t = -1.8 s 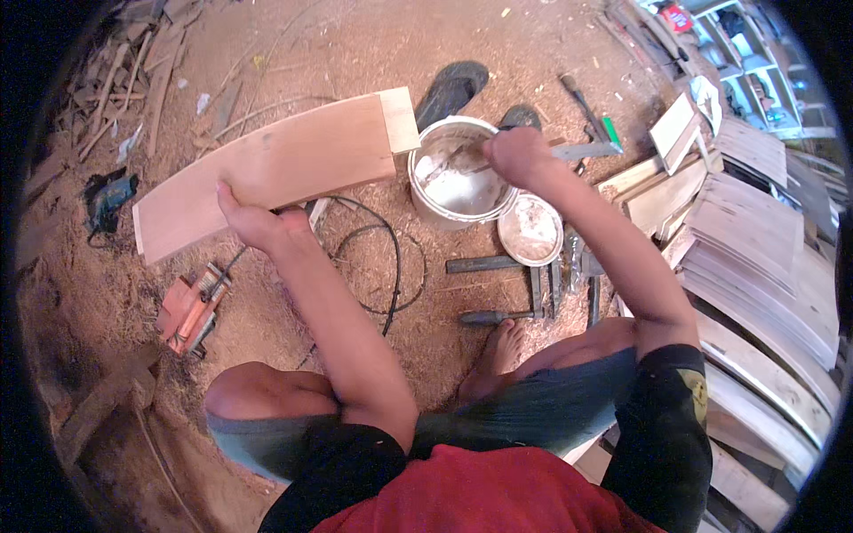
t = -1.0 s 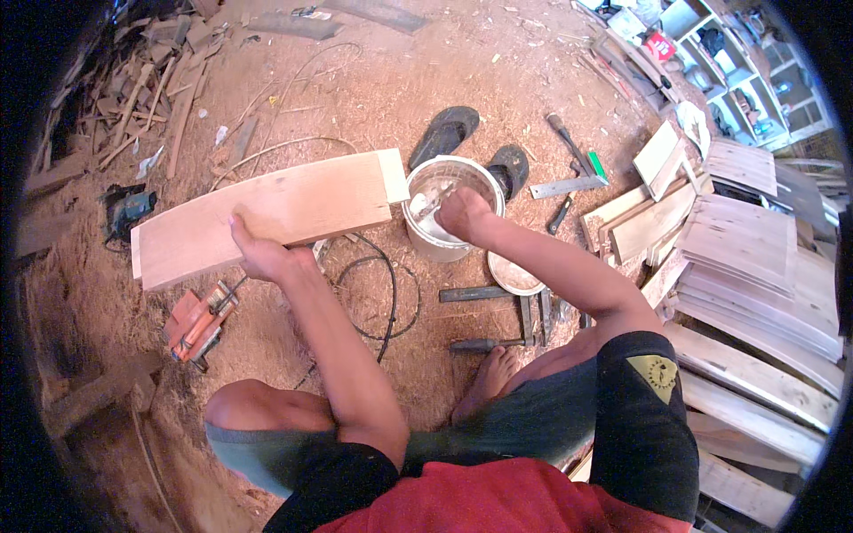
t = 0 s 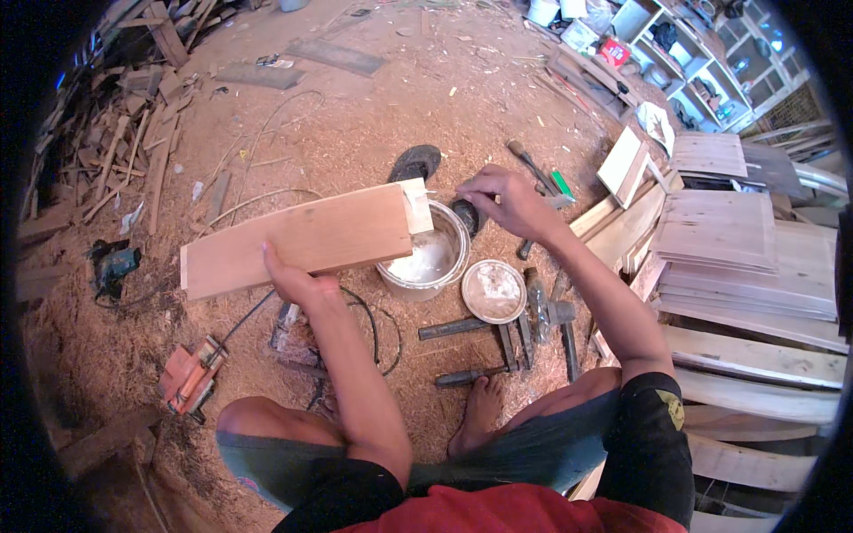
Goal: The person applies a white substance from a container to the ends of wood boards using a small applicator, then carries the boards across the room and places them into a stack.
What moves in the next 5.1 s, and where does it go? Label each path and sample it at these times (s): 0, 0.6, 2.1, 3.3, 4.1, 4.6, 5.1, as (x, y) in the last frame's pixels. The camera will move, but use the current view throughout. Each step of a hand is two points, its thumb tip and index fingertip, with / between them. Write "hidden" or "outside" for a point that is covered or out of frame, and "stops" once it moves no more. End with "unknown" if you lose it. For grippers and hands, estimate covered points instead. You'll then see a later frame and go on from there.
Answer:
curved wooden board with tenon ends: (307, 239) (295, 242) (263, 286) (283, 273) (281, 275) (277, 273) (266, 268)
thin glue applicator stick: (456, 199) (421, 202) (420, 253) (421, 214) (425, 225) (438, 227) (429, 186)
left hand: (264, 242)/(274, 234) (247, 256)/(259, 241) (208, 276)/(210, 259) (230, 264)/(231, 245) (228, 271)/(230, 255) (228, 270)/(232, 256) (227, 265)/(244, 260)
right hand: (472, 202)/(464, 193) (449, 218)/(434, 204) (438, 251)/(438, 244) (450, 226)/(446, 216) (461, 233)/(451, 223) (477, 223)/(465, 219) (470, 188)/(464, 187)

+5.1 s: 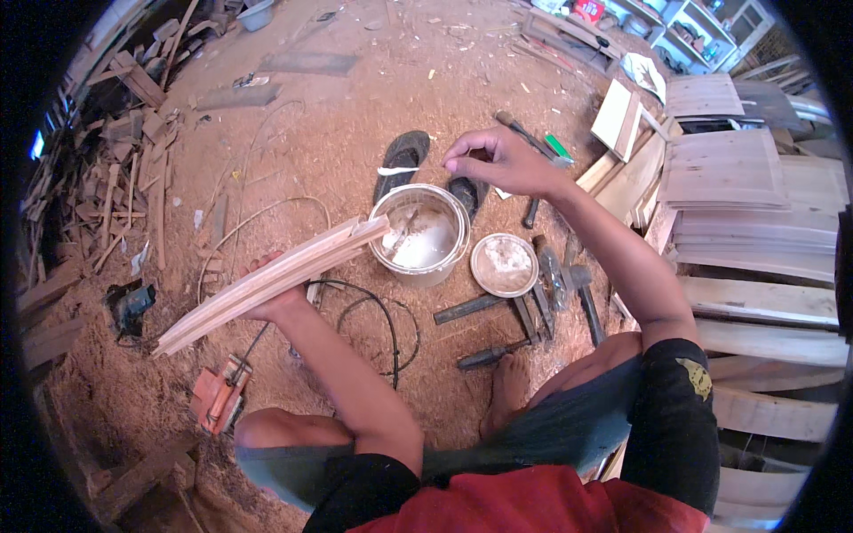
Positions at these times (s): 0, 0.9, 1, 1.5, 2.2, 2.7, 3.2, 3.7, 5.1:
curved wooden board with tenon ends: (271, 278) (296, 273) (295, 272) (277, 274) (283, 270) (114, 225) (283, 227) (321, 242) (271, 240)
thin glue applicator stick: (411, 169) (363, 244) (359, 242) (390, 248) (371, 275) (407, 236) (438, 219) (427, 174) (402, 238)
left hand: (233, 282)/(248, 275) (241, 274)/(264, 263) (242, 274)/(263, 261) (235, 295)/(253, 269) (236, 296)/(254, 256) (73, 244)/(82, 243) (252, 205)/(239, 235) (295, 219)/(284, 250) (254, 263)/(249, 229)
right hand: (452, 164)/(447, 164) (397, 223)/(385, 216) (396, 216)/(385, 210) (424, 222)/(416, 219) (402, 248)/(394, 249) (434, 226)/(432, 224) (468, 207)/(466, 203) (463, 170)/(455, 168) (430, 242)/(430, 238)

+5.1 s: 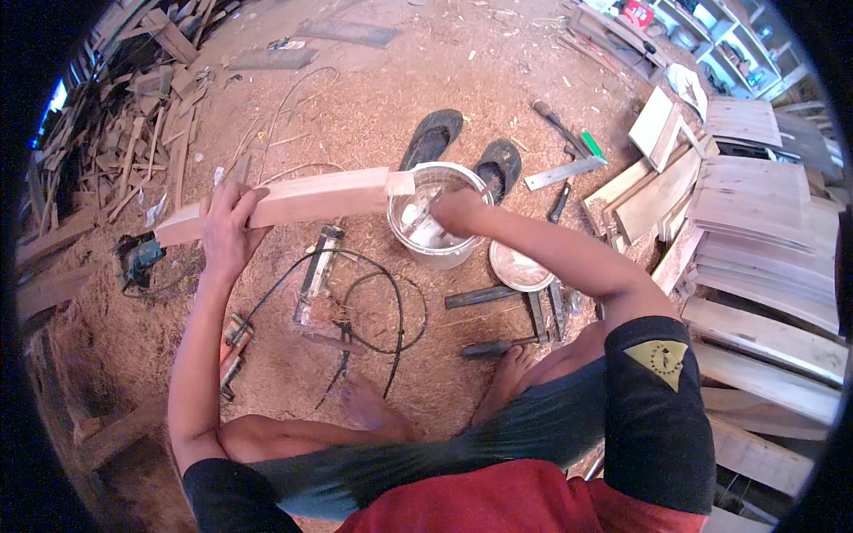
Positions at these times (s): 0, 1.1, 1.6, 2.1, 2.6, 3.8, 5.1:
curved wooden board with tenon ends: (287, 203) (309, 173) (309, 173) (338, 192) (342, 204) (339, 161) (233, 150)
thin glue applicator stick: (422, 216) (443, 143) (445, 140) (450, 153) (441, 180) (414, 141) (435, 203)
left hand: (266, 224)/(264, 189) (280, 199)/(292, 162) (281, 202)/(285, 166) (303, 218)/(299, 182) (305, 226)/(307, 189) (307, 212)/(291, 181) (216, 152)/(223, 153)
right hand: (451, 223)/(451, 220) (479, 153)/(470, 148) (486, 147)/(474, 141) (483, 151)/(471, 148) (471, 169)/(460, 166) (463, 147)/(459, 150) (452, 194)/(453, 193)

